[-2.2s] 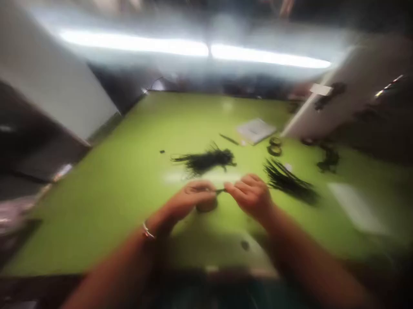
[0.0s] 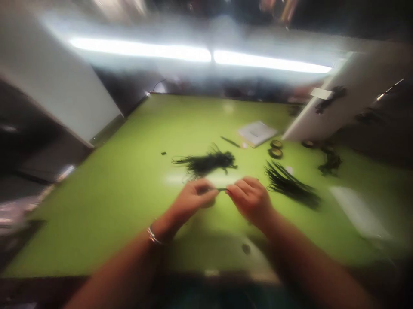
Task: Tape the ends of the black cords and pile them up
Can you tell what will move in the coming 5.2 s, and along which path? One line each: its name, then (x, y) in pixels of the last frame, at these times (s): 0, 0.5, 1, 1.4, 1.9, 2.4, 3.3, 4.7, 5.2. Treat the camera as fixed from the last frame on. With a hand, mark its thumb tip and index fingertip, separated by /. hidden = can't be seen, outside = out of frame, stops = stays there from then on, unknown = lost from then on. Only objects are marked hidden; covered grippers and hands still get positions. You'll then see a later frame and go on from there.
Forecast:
black tape roll: (206, 200) (203, 194) (202, 191) (205, 197) (209, 204) (208, 195) (203, 194) (212, 208) hidden
black cord: (222, 190) (221, 196) (221, 195) (224, 197) (222, 189) (224, 192) (222, 195) (222, 199) hidden
left hand: (219, 193)/(214, 196) (217, 195)/(216, 198) (218, 195)/(211, 201) (220, 197)/(220, 193) (219, 190)/(214, 197) (222, 199)/(223, 191) (218, 194)/(214, 198) (223, 205)/(218, 200) unknown
right hand: (227, 191)/(228, 194) (223, 198)/(227, 209) (225, 193)/(225, 196) (225, 198)/(224, 203) (228, 190)/(226, 194) (227, 192)/(228, 201) (222, 195)/(223, 199) (222, 197)/(231, 210) (274, 294)/(271, 290)

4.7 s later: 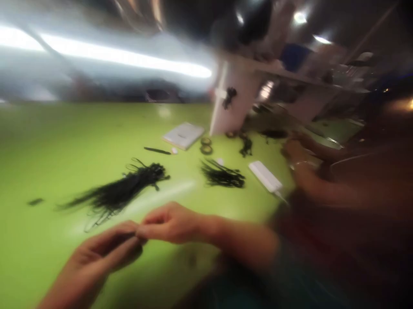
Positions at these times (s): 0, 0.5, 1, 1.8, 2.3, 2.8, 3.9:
black tape roll: (128, 253) hidden hidden hidden (121, 257) (115, 252) (123, 251)
black cord: (140, 233) hidden hidden (142, 233) (144, 224) (130, 183) hidden
right hand: (137, 233)/(152, 243) outside (244, 242)/(232, 235) (148, 229)/(149, 227) (143, 224)/(154, 229) (137, 180)/(137, 183) (137, 172)/(141, 176)

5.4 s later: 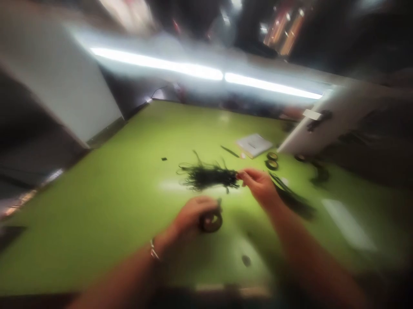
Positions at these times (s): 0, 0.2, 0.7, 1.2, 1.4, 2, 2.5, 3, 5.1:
black tape roll: (210, 221) (208, 209) (199, 198) (188, 186) (210, 214) (209, 213) (211, 215) (206, 213) hidden
black cord: (223, 172) (220, 166) (211, 207) (249, 169) (227, 185) (216, 197) (216, 200) (217, 200) (223, 200)
right hand: (237, 173)/(235, 180) (233, 169)/(229, 176) (230, 199)/(226, 206) (257, 170)/(252, 179) (247, 179)/(241, 184) (223, 200)/(218, 200) (222, 201)/(219, 205) (223, 203)/(220, 202) (225, 201)/(227, 206)

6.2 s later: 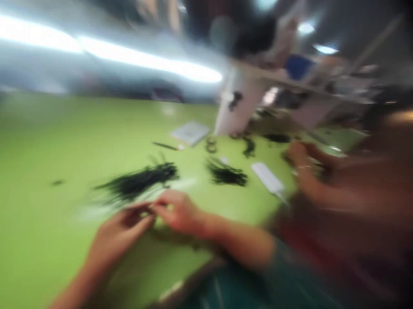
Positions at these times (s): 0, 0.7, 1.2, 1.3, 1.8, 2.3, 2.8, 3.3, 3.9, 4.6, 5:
black tape roll: hidden (135, 233) (136, 233) (138, 233) (134, 234) (136, 235) (129, 229) (135, 239) (127, 227) (134, 239) (124, 230)
black cord: (151, 207) (144, 209) (147, 209) (148, 210) (147, 211) (142, 214) (148, 213) (143, 215) (149, 215) stops
right hand: (151, 210)/(153, 216) (153, 208)/(148, 211) (154, 209)/(151, 211) (154, 210)/(151, 213) (156, 203)/(154, 202) (155, 211)/(143, 218) (157, 204)/(152, 203) (153, 217)/(146, 224) (157, 212)/(151, 218) (157, 213)/(146, 218) (154, 213)/(158, 220)

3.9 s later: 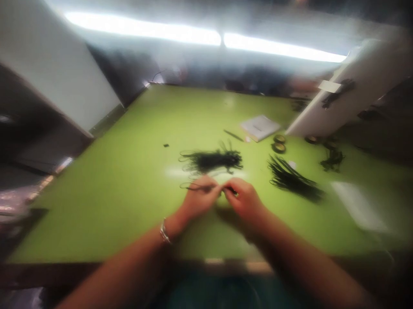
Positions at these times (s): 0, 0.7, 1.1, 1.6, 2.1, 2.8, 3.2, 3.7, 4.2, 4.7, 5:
black tape roll: (206, 191) (212, 202) (205, 193) (208, 203) (204, 195) (208, 199) (209, 193) (208, 199) (206, 194) (206, 200) (206, 199)
right hand: (226, 189)/(223, 192) (229, 191)/(220, 191) (225, 189)/(227, 196) (233, 190)/(227, 192) (226, 193)/(221, 191) (231, 188)/(228, 189) (226, 191)/(226, 197) (230, 188)/(227, 186) (228, 191)/(226, 200) (232, 189)/(229, 189) (227, 190)/(223, 190)

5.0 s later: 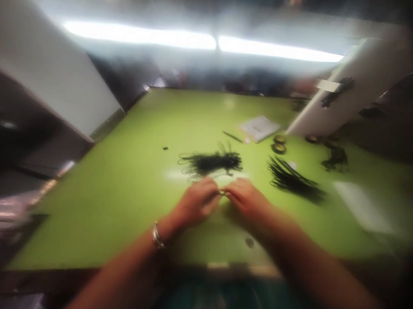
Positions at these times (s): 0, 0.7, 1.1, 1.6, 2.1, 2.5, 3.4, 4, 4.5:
black tape roll: (204, 202) (203, 200) (208, 195) (205, 194) (209, 194) (212, 204) (212, 208) (208, 195) (215, 204)
left hand: (218, 195)/(219, 199) (219, 191)/(214, 197) (222, 198)/(221, 197) (218, 194)/(214, 199) (220, 196)/(221, 185) (224, 191)/(225, 195) (225, 191)/(221, 198) (223, 197)/(223, 191) (224, 192)/(224, 195)
right hand: (226, 193)/(222, 193) (227, 193)/(224, 192) (226, 194)/(227, 200) (226, 194)/(222, 194) (228, 190)/(227, 198) (232, 191)/(226, 189) (232, 190)/(228, 191) (226, 197)/(229, 205) (231, 193)/(228, 190)

